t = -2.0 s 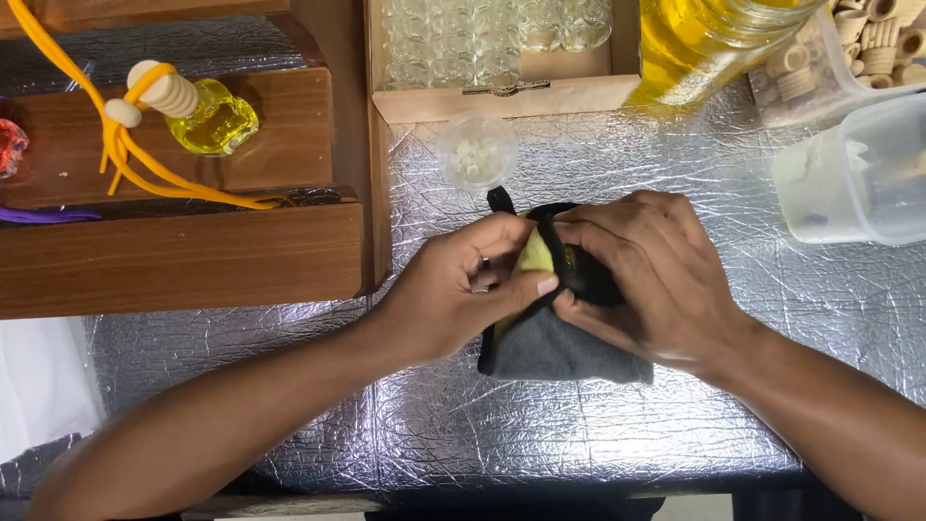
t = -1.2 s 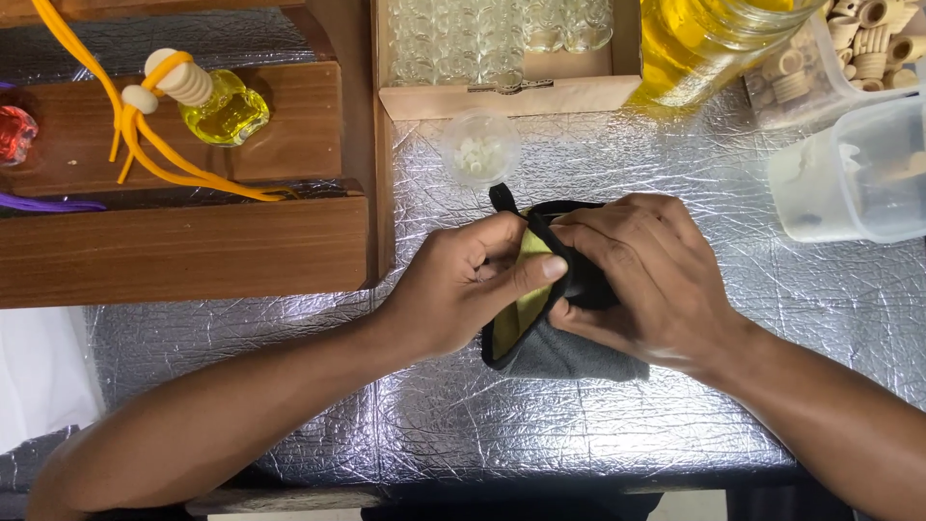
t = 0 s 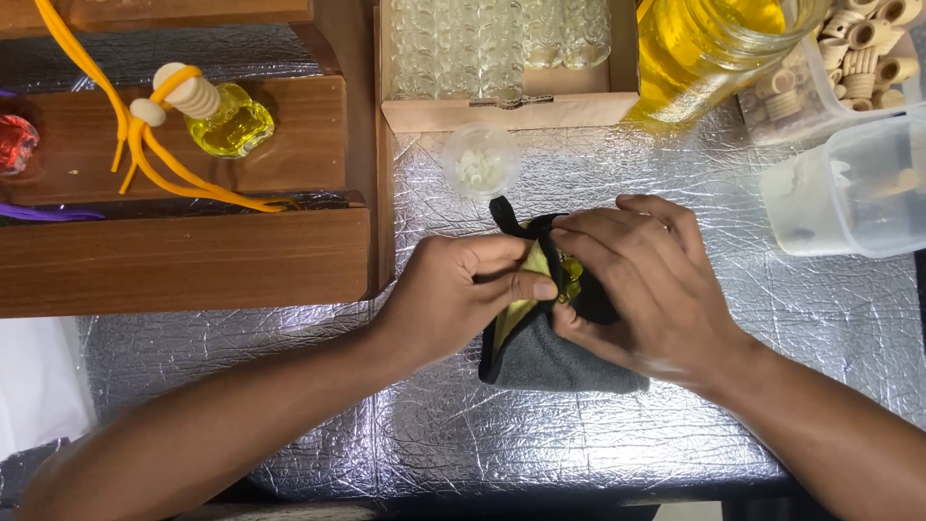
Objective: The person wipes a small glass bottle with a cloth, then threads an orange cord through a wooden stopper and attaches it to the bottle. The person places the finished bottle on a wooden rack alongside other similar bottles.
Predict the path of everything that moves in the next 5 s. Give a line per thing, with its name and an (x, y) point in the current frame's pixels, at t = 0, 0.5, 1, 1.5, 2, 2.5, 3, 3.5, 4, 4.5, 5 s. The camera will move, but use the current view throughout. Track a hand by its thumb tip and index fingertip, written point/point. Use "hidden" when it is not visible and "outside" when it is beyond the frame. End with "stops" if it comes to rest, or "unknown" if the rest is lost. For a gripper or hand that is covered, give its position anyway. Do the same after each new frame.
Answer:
left hand: (548, 296)/(554, 277) (554, 303)/(554, 291) (539, 278)/(556, 261) (547, 303)/(567, 239) (548, 312)/(572, 255) (546, 294)/(557, 292) (551, 299)/(573, 245) (535, 288)/(568, 266) (544, 307)/(536, 287) (549, 305)/(564, 288) (548, 300)/(568, 256)
right hand: (546, 298)/(561, 241) (540, 296)/(555, 238) (549, 311)/(567, 249) (552, 310)/(574, 243) (550, 316)/(567, 251) (543, 308)/(551, 258) (544, 307)/(555, 259) (544, 318)/(562, 265) (542, 334)/(545, 276) (543, 323)/(543, 260) (535, 309)/(552, 238)

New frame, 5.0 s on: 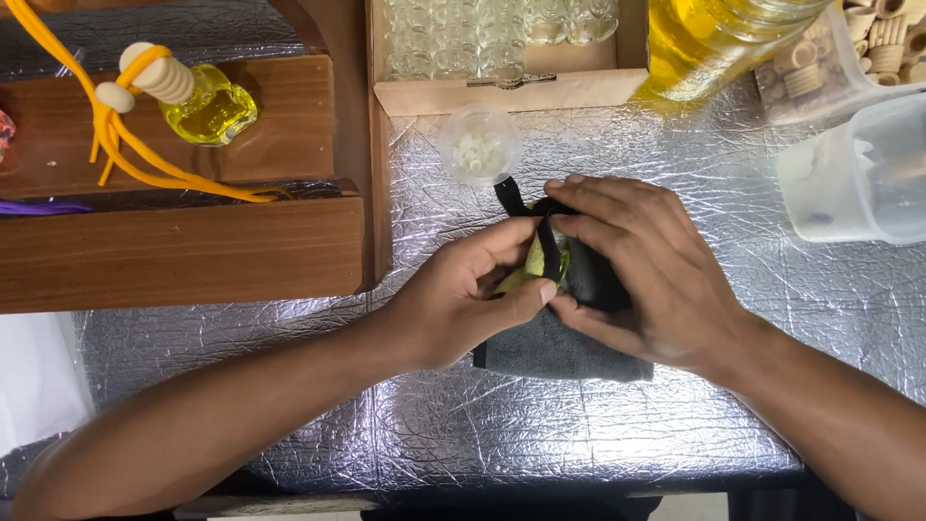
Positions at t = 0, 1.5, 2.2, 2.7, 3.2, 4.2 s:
small uncapped glass bottle of yellow liquid: (558, 262) hidden (561, 265) (557, 279) (552, 293) (572, 286)
left hand: (551, 292)/(572, 245) (565, 307)/(559, 271) (556, 304)/(558, 259) (564, 321)/(553, 272) (557, 329)/(549, 276) (549, 296)/(569, 255)
right hand: (537, 300)/(555, 226) (547, 334)/(553, 243) (543, 310)/(557, 235) (544, 331)/(550, 254) (540, 324)/(541, 263) (544, 328)/(571, 249)

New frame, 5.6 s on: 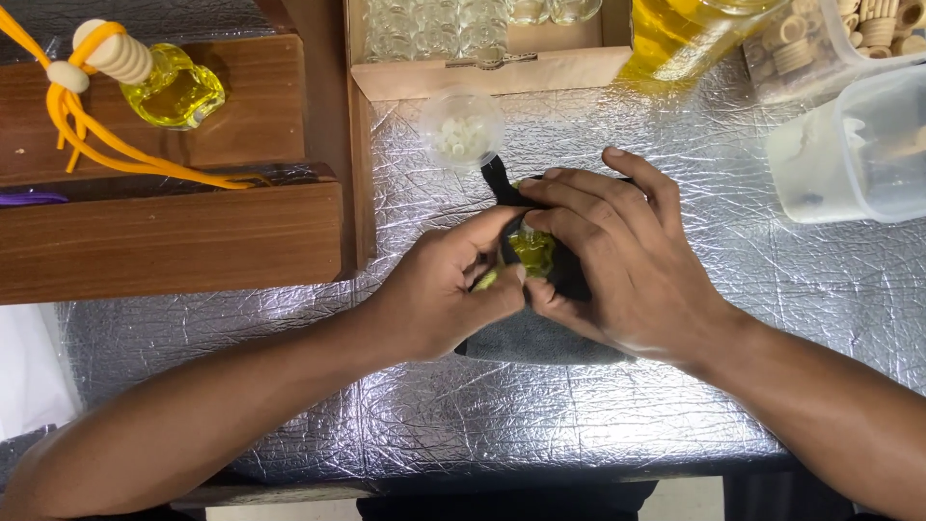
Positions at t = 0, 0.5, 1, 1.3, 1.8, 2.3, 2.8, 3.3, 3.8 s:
dark grey cloth with yellow underside: (541, 316) (538, 302) (536, 302) (538, 309) (535, 307) (537, 306) (542, 298) stops
small uncapped glass bottle of yellow liquid: (531, 250) (536, 249) (542, 247) (545, 246) (537, 244) (534, 249) (536, 248) (552, 241) (561, 240)
left hand: (526, 288)/(543, 257) (547, 279)/(550, 252) (550, 279)/(533, 267) (545, 293)/(536, 252) (542, 284)/(532, 247) (533, 267)/(544, 231) (534, 267)/(547, 226) (541, 274)/(546, 226) (542, 285)/(545, 222)
right hand: (513, 276)/(535, 220) (525, 305)/(534, 225) (528, 332)/(533, 225) (522, 291)/(540, 219) (521, 293)/(539, 219) (516, 273)/(538, 212) (558, 246)/(538, 226) (570, 226)/(550, 206) (583, 214)/(562, 194)

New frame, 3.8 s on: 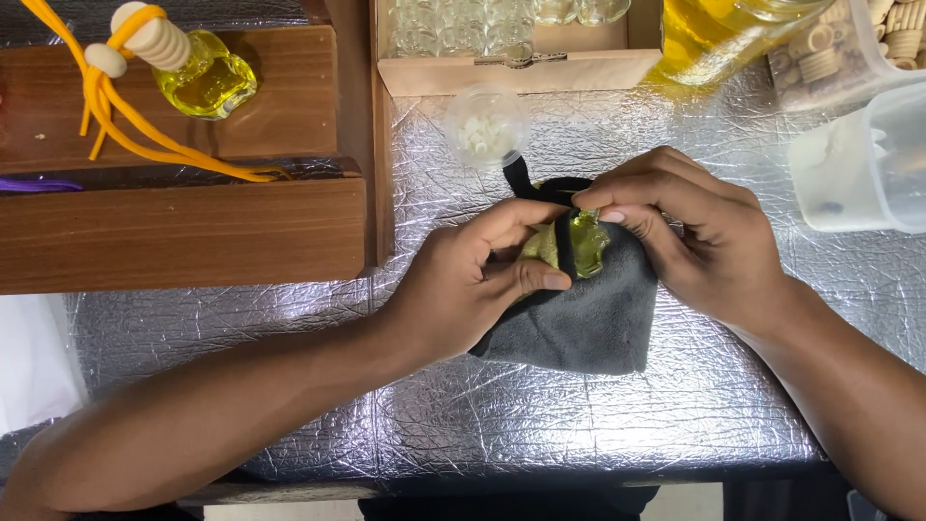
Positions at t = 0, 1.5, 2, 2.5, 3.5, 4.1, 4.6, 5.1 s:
dark grey cloth with yellow underside: (570, 297) (562, 305) (559, 305) (558, 314) (553, 315) (553, 308) (556, 308) (578, 288)
small uncapped glass bottle of yellow liquid: (584, 243) (556, 268) (581, 263) (578, 260) (572, 256) (566, 268) (552, 271) (616, 166)
left hand: (564, 288)/(569, 224) (546, 236)/(543, 266) (564, 258)/(563, 269) (569, 295)/(577, 255) (572, 294)/(585, 274) (563, 245)/(507, 278) (548, 235)/(559, 234) (547, 247)/(570, 206)
right hand: (607, 217)/(587, 197) (552, 303)/(564, 222) (558, 288)/(591, 217) (536, 290)/(584, 228) (540, 294)/(571, 222) (546, 305)/(568, 211) (541, 305)/(559, 219) (605, 198)/(638, 127)

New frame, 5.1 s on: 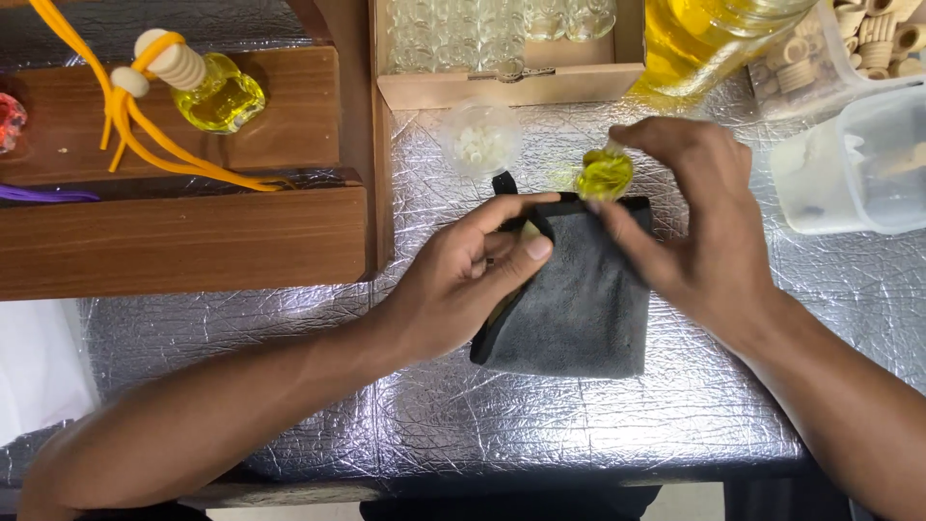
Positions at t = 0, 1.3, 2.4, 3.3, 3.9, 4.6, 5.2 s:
dark grey cloth with yellow underside: (569, 289) (569, 288) (569, 282) (505, 335) (335, 386) (266, 386) (283, 392)
small uncapped glass bottle of yellow liquid: (605, 174) (589, 125) (586, 125) (586, 125) (586, 125) (584, 135) (568, 125)
small clear plastic cup of white plugs: (482, 140) (482, 140) (482, 140) (482, 140) (474, 146) (436, 135) (436, 135)
left hand: (538, 250)/(561, 212) (547, 272)/(564, 220) (578, 340)/(576, 276) (526, 431)/(528, 312) (333, 471)/(309, 362) (427, 405)/(447, 350) (569, 237)/(561, 193)
right hand: (594, 204)/(623, 137) (607, 122)/(617, 110) (606, 309)/(602, 263) (536, 418)/(536, 306) (475, 190)/(516, 183) (600, 164)/(619, 135) (595, 147)/(595, 137)

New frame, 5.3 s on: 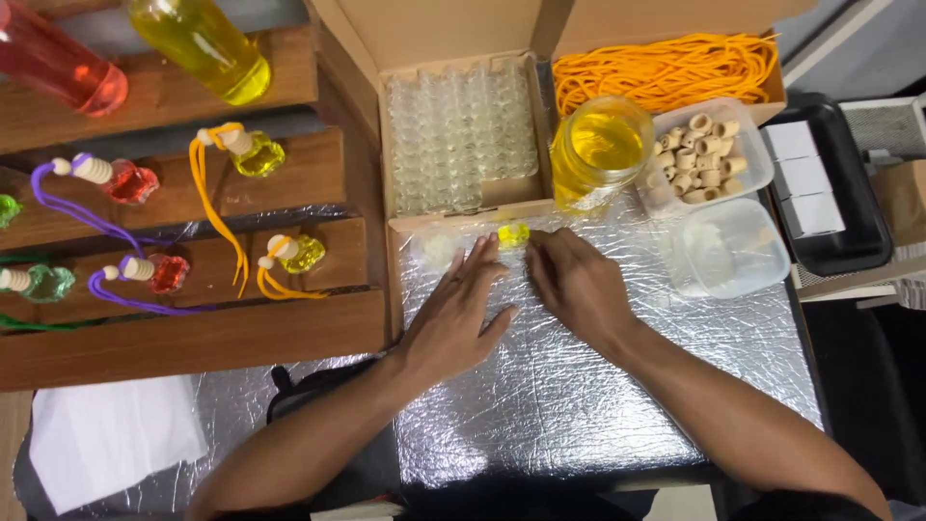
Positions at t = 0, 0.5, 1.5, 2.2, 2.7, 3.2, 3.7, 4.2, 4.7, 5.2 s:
wooden stopper: hidden hidden hidden (527, 286) (519, 300) (512, 302) (517, 300) (508, 302) (518, 305) (517, 311)
left hand: (517, 312)/(510, 277) (516, 313)/(506, 273) (528, 351)/(535, 348) (501, 300)/(512, 287) (505, 304)/(507, 287) (509, 311)/(505, 284) (509, 310)/(507, 286) (509, 306)/(517, 286) (513, 318)/(526, 296) (513, 322)/(520, 304)
right hand: (526, 253)/(529, 242) (532, 252)/(533, 239) (692, 169)/(689, 154) (530, 301)/(524, 280) (528, 313)/(517, 299) (523, 315)/(514, 301) (526, 311)/(514, 290) (550, 323)/(539, 314) (708, 105)/(705, 94) (592, 70)/(585, 66)

